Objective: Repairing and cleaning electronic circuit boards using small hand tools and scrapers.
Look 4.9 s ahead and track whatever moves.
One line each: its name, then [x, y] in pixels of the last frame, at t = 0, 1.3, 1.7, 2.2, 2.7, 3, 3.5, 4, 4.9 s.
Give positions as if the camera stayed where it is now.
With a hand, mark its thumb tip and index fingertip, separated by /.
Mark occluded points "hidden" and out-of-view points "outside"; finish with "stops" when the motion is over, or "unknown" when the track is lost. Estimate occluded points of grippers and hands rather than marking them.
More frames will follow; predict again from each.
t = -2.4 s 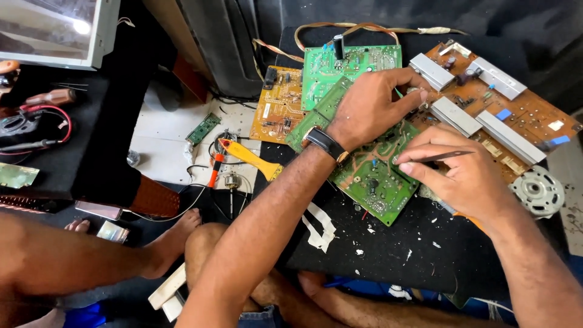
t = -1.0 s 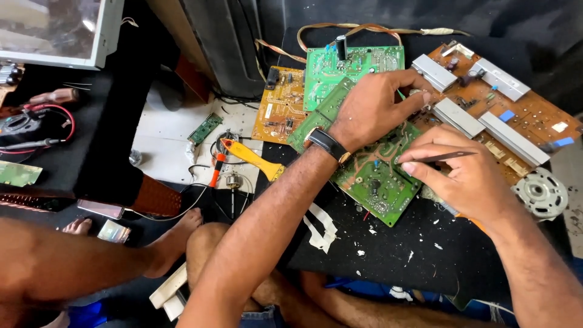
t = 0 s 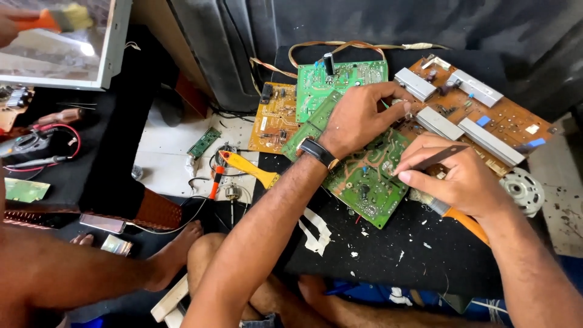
thin dark metal scraper blade: [433, 159] [422, 138] [420, 138] [421, 137] [423, 139] [424, 140] [423, 142] [417, 141] [430, 144]
small crumpled white tissue wad: [402, 106] [374, 158] hidden hidden hidden hidden hidden hidden [385, 240]
left hand: [405, 108]/[406, 105] [388, 176]/[390, 173] [393, 183]/[396, 181] [415, 230]/[423, 227] [403, 213]/[405, 211] [388, 178]/[381, 182] [390, 176]/[382, 182] [420, 260]/[415, 254] [385, 166]/[380, 174]
right hand: [403, 182]/[398, 179] [398, 149]/[405, 148] [397, 150]/[403, 147] [399, 151]/[405, 149] [401, 152]/[408, 151] [400, 152]/[404, 151] [400, 154]/[405, 151] [402, 152]/[406, 155] [404, 156]/[408, 153]

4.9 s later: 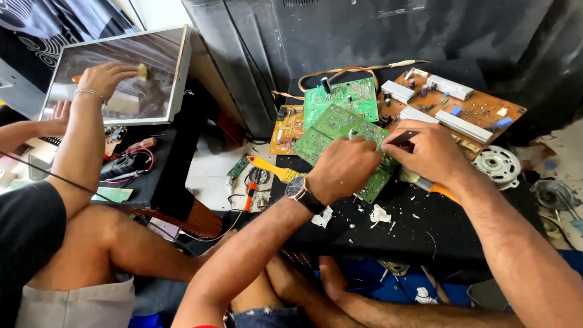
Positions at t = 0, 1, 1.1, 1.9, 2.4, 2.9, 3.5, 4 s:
thin dark metal scraper blade: [402, 138] [402, 147] [406, 146] [395, 144] [399, 149] stops
small crumpled white tissue wad: [380, 215] [380, 215] [380, 215] [380, 215] [380, 215] [380, 215] [376, 234] [376, 85]
left hand: [367, 159]/[365, 166] [197, 132]/[199, 126] [153, 99]/[169, 88] [180, 178]/[190, 174] [231, 245]/[240, 243] [378, 242]/[377, 219] [372, 236]/[360, 231] [366, 89]/[366, 84]
right hand: [382, 149]/[387, 148] [389, 155]/[391, 156] [391, 156]/[393, 156] [376, 154]/[378, 153] [382, 158]/[379, 153] [381, 158]/[382, 158] [383, 157]/[379, 157] [384, 153]/[385, 155]

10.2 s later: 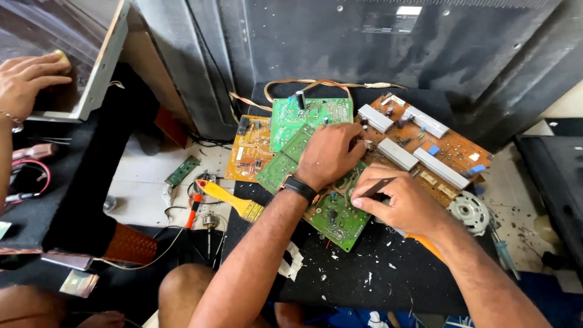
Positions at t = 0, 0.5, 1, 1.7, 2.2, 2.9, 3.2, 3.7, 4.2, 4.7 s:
thin dark metal scraper blade: [375, 188] [374, 186] [373, 188] [373, 186] [374, 188] [374, 187] [385, 181] [404, 167] [375, 193] [383, 188]
right hand: [357, 201]/[357, 205] [357, 199]/[358, 206] [357, 200]/[359, 207] [358, 197]/[356, 204] [358, 198]/[355, 204] [355, 200]/[354, 205] [360, 195]/[358, 199] [380, 175]/[378, 177] [358, 201]/[358, 206] [364, 199]/[364, 203]

